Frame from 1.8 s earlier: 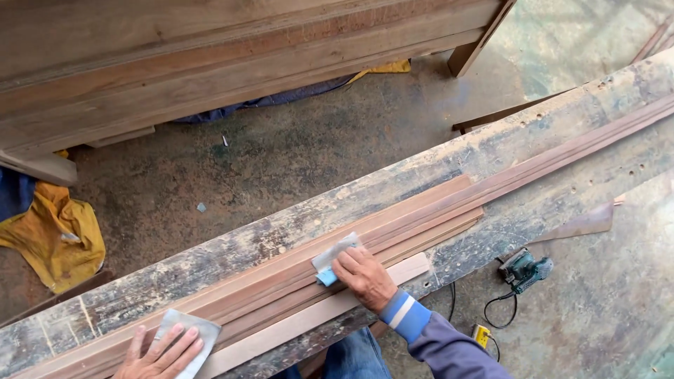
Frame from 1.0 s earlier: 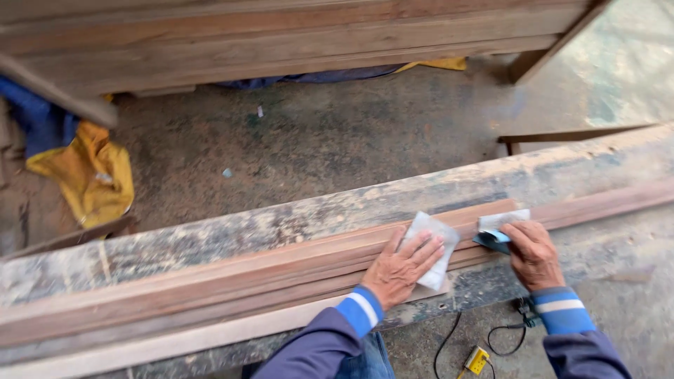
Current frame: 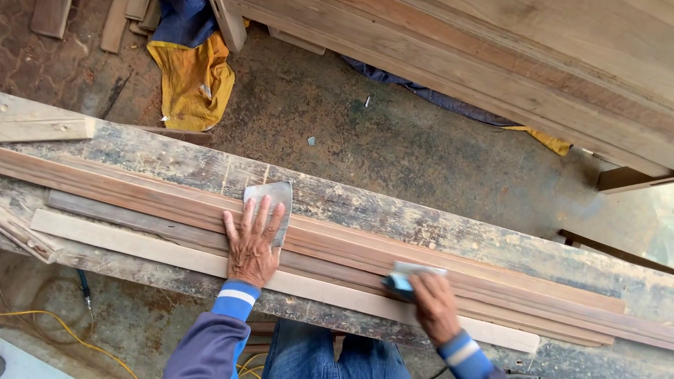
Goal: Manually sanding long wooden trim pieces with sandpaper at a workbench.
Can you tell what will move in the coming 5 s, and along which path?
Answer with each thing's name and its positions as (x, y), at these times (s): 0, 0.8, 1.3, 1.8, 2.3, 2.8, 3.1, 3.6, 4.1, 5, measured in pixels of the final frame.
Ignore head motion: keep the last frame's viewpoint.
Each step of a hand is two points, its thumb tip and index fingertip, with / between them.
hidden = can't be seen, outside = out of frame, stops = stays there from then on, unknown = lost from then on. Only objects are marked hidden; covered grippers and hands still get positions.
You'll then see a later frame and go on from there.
long grooved wooden trim: (332, 246) (359, 254) (372, 256) (375, 260) (371, 264) (287, 243) (264, 237) (247, 230) (241, 230) (196, 224)
grey sandpaper sheet: (269, 210) (263, 211) (265, 213) (263, 212) (271, 215) (127, 173) (125, 173) (126, 171) (127, 171) (89, 165)
folded blue and white sandpaper: (412, 278) (335, 257) (447, 287) (493, 290) (337, 251) (334, 258) (240, 228) (192, 210) (207, 223) (212, 234)
left hand: (282, 237)/(281, 205) (278, 237)/(278, 207) (279, 240)/(279, 210) (278, 238)/(277, 210) (283, 239)/(281, 209) (157, 197)/(135, 168) (157, 196)/(134, 165) (157, 198)/(131, 162) (159, 200)/(131, 162) (94, 179)/(82, 149)
right hand: (416, 290)/(405, 275) (346, 277)/(338, 262) (456, 300)/(445, 286) (498, 302)/(492, 288) (355, 277)/(344, 258) (341, 280)/(324, 260) (259, 247)/(243, 232) (208, 229)/(198, 215) (218, 239)/(204, 225) (219, 249)/(207, 235)

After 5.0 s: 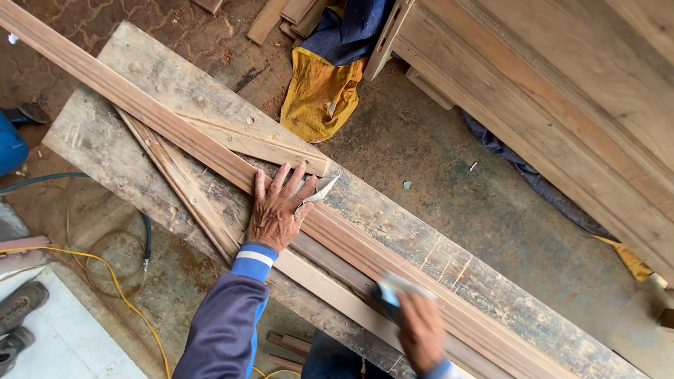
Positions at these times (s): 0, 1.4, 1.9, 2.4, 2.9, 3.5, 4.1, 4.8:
long grooved wooden trim: (421, 295) (376, 265) (369, 260) (368, 272) (390, 292) (332, 261) (312, 250) (312, 249)
grey sandpaper sheet: (314, 193) (258, 152) (258, 160) (260, 163) (315, 206) (210, 130) (209, 141) (213, 139)
folded blue and white sandpaper: (400, 292) (305, 219) (289, 212) (279, 211) (454, 343) (391, 282) (242, 186) (289, 230)
left hand: (311, 205)/(316, 177) (240, 182)/(253, 150) (233, 188)/(253, 158) (246, 192)/(256, 159) (291, 217)/(310, 203) (202, 137)/(206, 107) (203, 141)/(204, 108) (198, 146)/(202, 108)
right hand: (405, 309)/(396, 292) (312, 243)/(305, 223) (298, 243)/(291, 223) (288, 233)/(282, 221) (462, 337)/(467, 326) (394, 296)/(396, 278) (254, 206)/(242, 190) (292, 246)/(279, 229)

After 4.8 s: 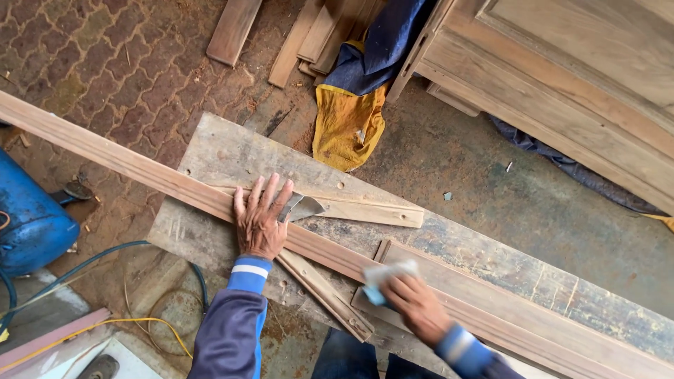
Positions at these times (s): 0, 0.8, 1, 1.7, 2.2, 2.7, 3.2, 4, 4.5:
long grooved wooden trim: (427, 301) (427, 305) (428, 307) (424, 296) (416, 296) (415, 294) (414, 293) (409, 292) (406, 290)
grey sandpaper sheet: (300, 207) (300, 209) (300, 210) (290, 204) stops
folded blue and white sandpaper: (386, 281) (346, 256) (364, 268) (403, 287) (398, 290) (409, 293) (382, 278) (333, 258) (319, 253)
left hand: (283, 214)/(290, 182) (282, 216)/(290, 184) (286, 216)/(290, 183) (272, 212)/(288, 180) (275, 208)/(286, 179) (276, 206)/(285, 179) (275, 204)/(285, 178) stops
right hand: (392, 295)/(377, 281) (359, 276)/(349, 261) (371, 286)/(359, 269) (399, 297)/(395, 282) (393, 299)/(389, 283) (398, 300)/(395, 286) (373, 291)/(369, 274) (339, 277)/(334, 262) (316, 271)/(310, 256)

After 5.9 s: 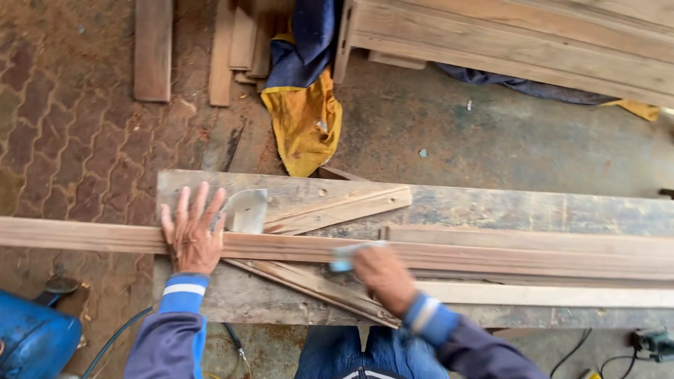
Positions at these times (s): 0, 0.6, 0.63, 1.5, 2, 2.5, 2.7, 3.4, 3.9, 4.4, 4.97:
long grooved wooden trim: (421, 257) (498, 263) (505, 264) (478, 255) (469, 253) (479, 252) (463, 251) (468, 264) (454, 268) (444, 262) (438, 262)
grey sandpaper sheet: (244, 212) (365, 242) (365, 241) (389, 229) (308, 239) (334, 226) (323, 228) (319, 240) (297, 236) stops
folded blue and white sandpaper: (353, 256) (431, 261) (431, 258) (532, 246) (530, 244) (533, 239) (491, 253) (429, 261) (406, 263) (374, 259) (396, 259)
left hand: (223, 216)/(222, 190) (372, 257)/(376, 228) (376, 255)/(377, 227) (402, 250)/(395, 220) (346, 230)/(312, 233) (373, 229)/(353, 215) (355, 230)/(329, 214) (340, 250)/(328, 227) (326, 248)/(311, 224) stops
right hand: (370, 268)/(357, 257) (448, 271)/(442, 262) (445, 272)/(439, 261) (538, 255)/(537, 245) (542, 255)/(539, 244) (544, 249)/(541, 238) (504, 264)/(493, 252) (447, 277)/(432, 263) (423, 276)/(409, 264) (397, 275)/(379, 261) (413, 275)/(397, 262)

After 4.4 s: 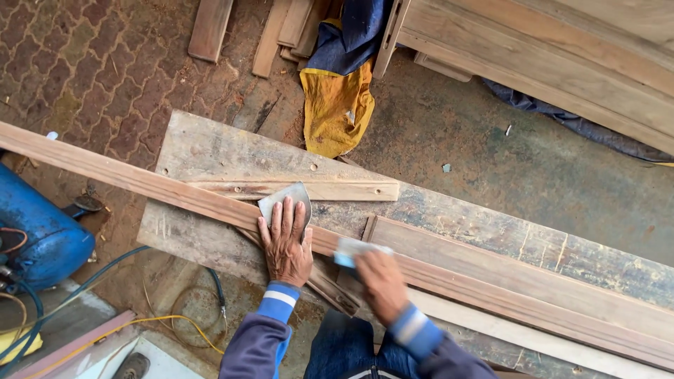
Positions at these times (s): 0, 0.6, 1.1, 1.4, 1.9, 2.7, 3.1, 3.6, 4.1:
folded blue and white sandpaper: (358, 254) (382, 262) (368, 255) (432, 284) (437, 289) (366, 264) (482, 300) (518, 310) (541, 310)
right hand: (377, 276)/(362, 258) (394, 282)/(381, 264) (387, 280)/(378, 262) (445, 305)/(435, 284) (445, 304)/(438, 288) (385, 283)/(372, 267) (484, 318)/(481, 301) (515, 320)/(512, 307) (541, 327)/(536, 308)

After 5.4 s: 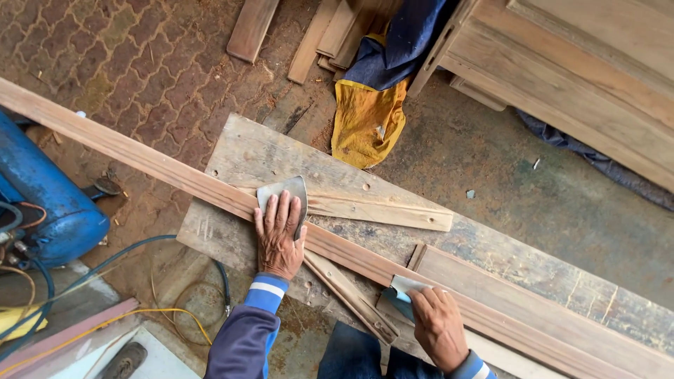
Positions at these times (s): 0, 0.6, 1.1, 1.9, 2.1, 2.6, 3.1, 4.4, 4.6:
long grooved wooden trim: (432, 295) (430, 292) (432, 284) (472, 303) (474, 302) (491, 306) (501, 313) (512, 315) (513, 314)
grey sandpaper sheet: (283, 202) (283, 199) (280, 200) (431, 274) (520, 316) (436, 271) (441, 273) (448, 276) (449, 275)
folded blue and white sandpaper: (409, 294) (390, 273) (400, 274) (578, 351) (572, 347) (517, 325) (564, 340) (563, 344) outside
left hand: (305, 224)/(296, 196) (305, 225)/(296, 197) (303, 225)/(294, 197) (438, 301)/(457, 278) (506, 333)/(532, 306) (460, 284)/(444, 264) (466, 287)/(448, 265) (473, 289)/(453, 268) (473, 288)/(453, 266)
right hand: (410, 298)/(404, 288) (387, 281)/(385, 272) (408, 294)/(399, 279) (584, 363)/(581, 350) (579, 362)/(576, 347) (534, 345)/(522, 332) (570, 357)/(564, 341) (582, 370)/(573, 348) outside/(642, 375)

